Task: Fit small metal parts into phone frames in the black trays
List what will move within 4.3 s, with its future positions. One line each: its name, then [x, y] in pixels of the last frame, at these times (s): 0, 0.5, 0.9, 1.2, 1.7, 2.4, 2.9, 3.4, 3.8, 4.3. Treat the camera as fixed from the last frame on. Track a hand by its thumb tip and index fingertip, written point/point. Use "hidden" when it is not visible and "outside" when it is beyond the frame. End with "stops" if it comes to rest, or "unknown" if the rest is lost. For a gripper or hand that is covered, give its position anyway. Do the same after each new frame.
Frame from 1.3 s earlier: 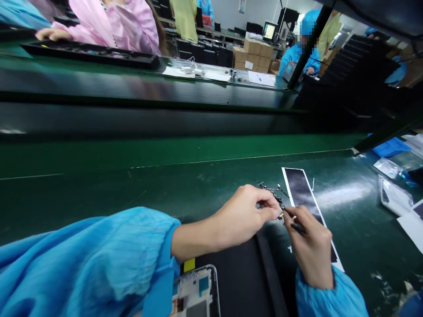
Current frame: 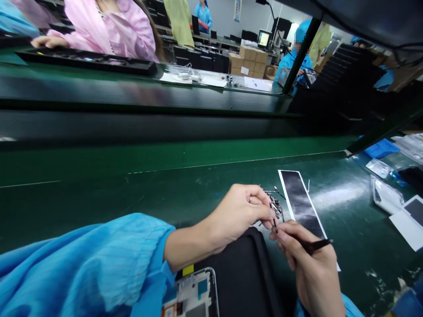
black tweezers: [307, 245] [309, 244] [345, 300] outside [368, 292] [359, 277] [380, 293] outside outside outside
small metal part: [275, 226] [275, 226] hidden hidden hidden hidden hidden [320, 315] stops
left hand: [276, 217]/[273, 211] [276, 215]/[273, 211] [296, 260]/[295, 283] [303, 316]/[308, 316] [296, 301]/[301, 282] [295, 302]/[303, 284] [313, 302]/[317, 292] [314, 314]/outside outside outside
right hand: [280, 233]/[273, 233] [278, 236]/[273, 237] [305, 277]/[302, 295] [380, 306]/[365, 303] [344, 281]/[341, 278] [338, 267]/[336, 264] [361, 279]/[359, 276] outside outside outside

